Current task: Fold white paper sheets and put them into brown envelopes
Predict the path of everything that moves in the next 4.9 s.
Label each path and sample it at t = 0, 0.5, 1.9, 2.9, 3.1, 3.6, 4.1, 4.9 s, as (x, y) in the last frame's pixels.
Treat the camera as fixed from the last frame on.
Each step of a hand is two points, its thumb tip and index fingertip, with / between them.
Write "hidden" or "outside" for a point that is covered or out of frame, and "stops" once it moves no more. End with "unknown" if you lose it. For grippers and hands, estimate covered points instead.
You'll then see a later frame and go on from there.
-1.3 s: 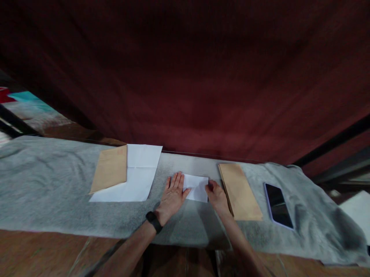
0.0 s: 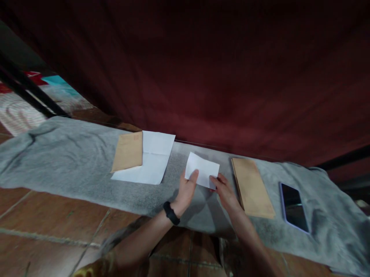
folded white paper: (202, 170) (202, 178) (207, 182) (206, 179) (207, 182) (197, 184) (193, 184) (193, 187)
thin stack of brown envelopes: (128, 152) (128, 152) (128, 152) (128, 152) (128, 152) (128, 152) (127, 150) (171, 153)
left hand: (197, 170)/(195, 162) (204, 188)/(205, 174) (192, 181)/(188, 168) (209, 199)/(214, 194) (202, 185)/(205, 175) (193, 182)/(191, 171) (130, 162)/(117, 156) (165, 160)/(162, 159)
right hand: (210, 177)/(209, 175) (212, 184)/(214, 176) (213, 186)/(217, 175) (211, 183)/(210, 173) (207, 185)/(206, 173) (208, 193)/(204, 182) (205, 190)/(207, 177) (194, 185)/(194, 174)

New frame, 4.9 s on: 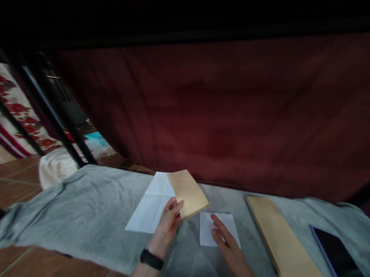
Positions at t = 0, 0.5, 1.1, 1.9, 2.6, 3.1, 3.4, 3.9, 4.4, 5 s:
folded white paper: (219, 229) (219, 229) (219, 229) (219, 229) (219, 229) hidden hidden hidden (220, 229) (231, 222)
brown envelope: hidden hidden hidden (194, 203) (217, 203) (219, 231) (219, 231) (211, 229) (180, 214) (175, 215)
thin stack of brown envelopes: (188, 193) (204, 200) (176, 204) (136, 209) stops
left hand: (183, 202)/(180, 201) (201, 206)/(198, 203) unknown
right hand: (214, 231)/(212, 218) (222, 219)/(218, 222) (217, 224)/(213, 227) (214, 226)/(209, 223) unknown

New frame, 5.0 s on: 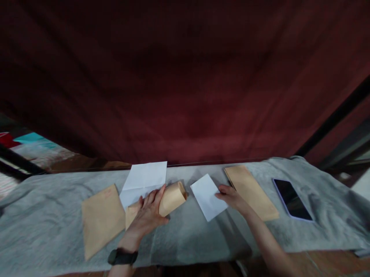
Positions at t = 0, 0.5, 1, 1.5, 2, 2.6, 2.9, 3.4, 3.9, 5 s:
folded white paper: (209, 197) (212, 196) (223, 212) (220, 200) (221, 198) (216, 198) hidden hidden hidden hidden
brown envelope: (158, 204) (166, 199) (178, 207) (181, 202) (186, 200) (191, 201) (193, 200) (195, 200) (203, 180) (201, 196)
left hand: (162, 218)/(163, 188) (170, 209)/(174, 183) (180, 219)/(189, 190) (184, 215)/(190, 186) (188, 214)/(194, 186) (194, 214)/(200, 185) (196, 214)/(202, 186) (196, 214)/(202, 187) (193, 190)/(179, 179) (193, 207)/(192, 195)
right hand: (215, 196)/(216, 199) (219, 188)/(215, 188) (225, 200)/(219, 200) (230, 189)/(227, 189) (227, 192)/(227, 194) (213, 194)/(213, 196) (213, 197)/(211, 196) (213, 194)/(211, 191) (221, 192)/(219, 188) (207, 213)/(201, 199)

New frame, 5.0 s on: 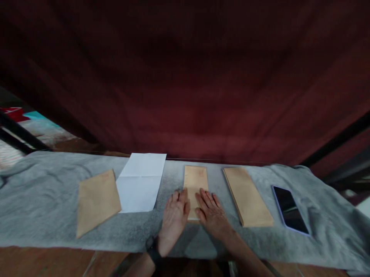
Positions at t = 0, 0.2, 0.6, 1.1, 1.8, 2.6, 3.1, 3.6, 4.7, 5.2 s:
left hand: (186, 202)/(187, 190) (199, 191)/(199, 180) (197, 182)/(199, 174) (196, 186)/(199, 177) (211, 228)/(208, 205) (210, 232)/(218, 213) (205, 237)/(212, 223) (198, 205)/(203, 208) (199, 230)/(203, 200) (193, 219)/(201, 202)
right hand: (199, 210)/(196, 196) (196, 210)/(196, 195) (195, 208)/(196, 193) (201, 206)/(197, 199) (198, 197)/(194, 188) (190, 180)/(185, 172) (193, 200)/(188, 189) (201, 188)/(199, 179) (204, 196)/(201, 184) (205, 214)/(202, 195)

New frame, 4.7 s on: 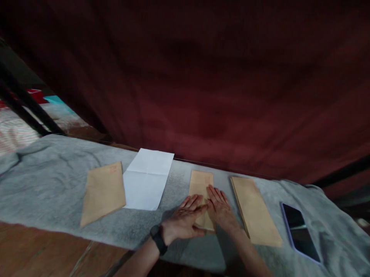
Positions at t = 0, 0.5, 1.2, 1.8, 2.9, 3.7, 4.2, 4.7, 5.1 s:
left hand: (203, 238)/(208, 207) (197, 225)/(206, 209) (199, 218)/(196, 197) (205, 216)/(194, 189) (192, 219)/(193, 196) (209, 185)/(210, 176) (212, 193)/(214, 184) (212, 212)/(216, 197) (219, 242)/(222, 218)
right hand: (209, 202)/(207, 189) (209, 222)/(208, 201) (200, 229)/(203, 208) (197, 229)/(209, 207) (202, 225)/(199, 208) (198, 234)/(197, 211) (201, 235)/(193, 227) (209, 225)/(201, 230) (217, 202)/(209, 198)

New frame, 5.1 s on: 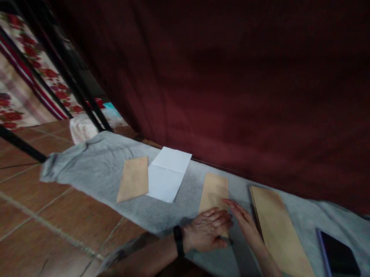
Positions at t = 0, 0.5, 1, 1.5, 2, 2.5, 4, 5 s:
left hand: (229, 248)/(235, 224) (223, 257)/(234, 242) outside/(230, 246) (215, 262)/(220, 231) (210, 236)/(213, 228) (217, 222)/(221, 209) (223, 226)/(230, 214) (212, 259)/(219, 233)
right hand: (231, 207)/(223, 202) (223, 204)/(217, 196) (218, 195)/(223, 184) (214, 207)/(221, 193) (217, 222)/(221, 206) (222, 229)/(222, 210) (234, 244)/(221, 229) (233, 247)/(224, 231)

